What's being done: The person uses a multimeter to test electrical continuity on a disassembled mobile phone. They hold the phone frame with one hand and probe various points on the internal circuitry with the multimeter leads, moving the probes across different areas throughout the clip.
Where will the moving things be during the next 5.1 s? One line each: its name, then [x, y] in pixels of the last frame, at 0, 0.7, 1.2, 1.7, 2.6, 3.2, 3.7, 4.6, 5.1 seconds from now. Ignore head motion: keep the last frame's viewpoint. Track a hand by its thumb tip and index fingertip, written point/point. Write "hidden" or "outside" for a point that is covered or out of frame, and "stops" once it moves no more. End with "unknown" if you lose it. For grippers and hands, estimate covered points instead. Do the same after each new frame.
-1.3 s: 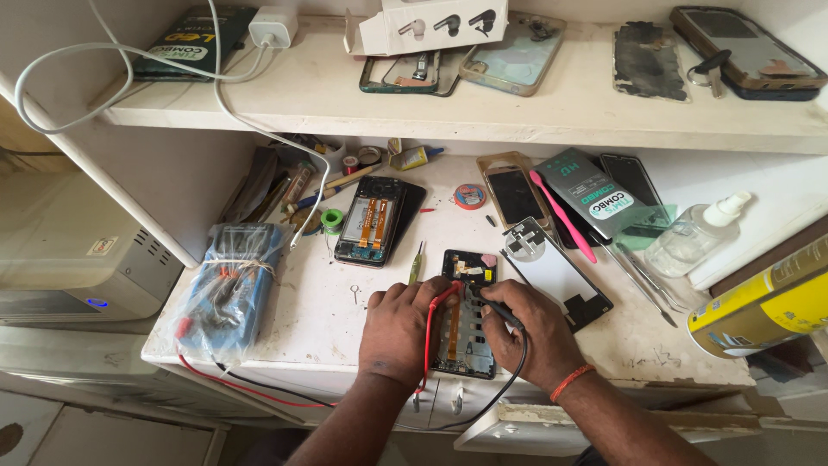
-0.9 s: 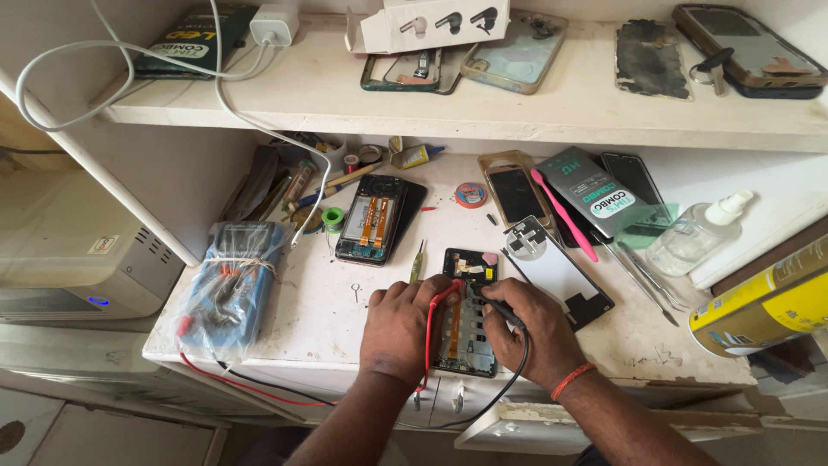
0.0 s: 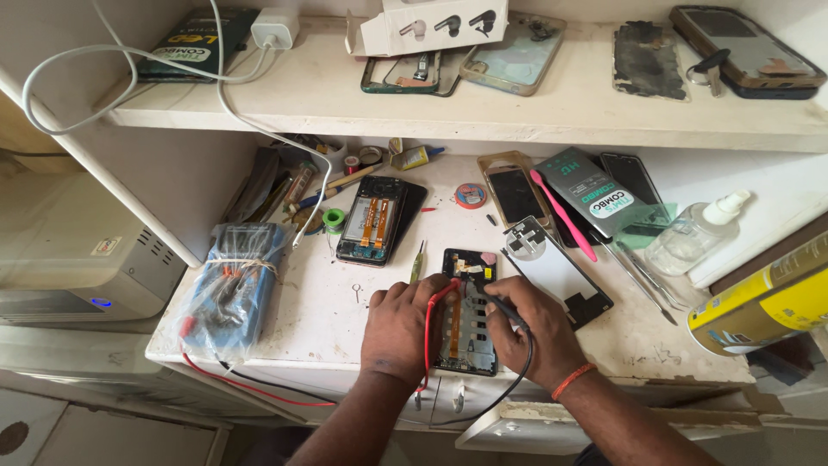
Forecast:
red multimeter probe: [444, 291] [478, 325] [486, 375] hidden hidden hidden hidden hidden hidden
black multimeter probe: [502, 306] [502, 271] [541, 347] hidden hidden hidden hidden hidden hidden
left hand: [445, 309]/[444, 280] [453, 332]/[466, 299] [319, 393]/[305, 371] [242, 282]/[231, 288] [251, 260]/[239, 268] [230, 298]/[243, 267] [241, 292]/[242, 277] [250, 269]/[227, 283] [247, 263]/[224, 281]
right hand: [493, 308]/[494, 290] [488, 315]/[485, 289] [513, 362]/[516, 348] [454, 427]/[452, 407] [476, 406]/[473, 387] [509, 327]/[511, 312] stops

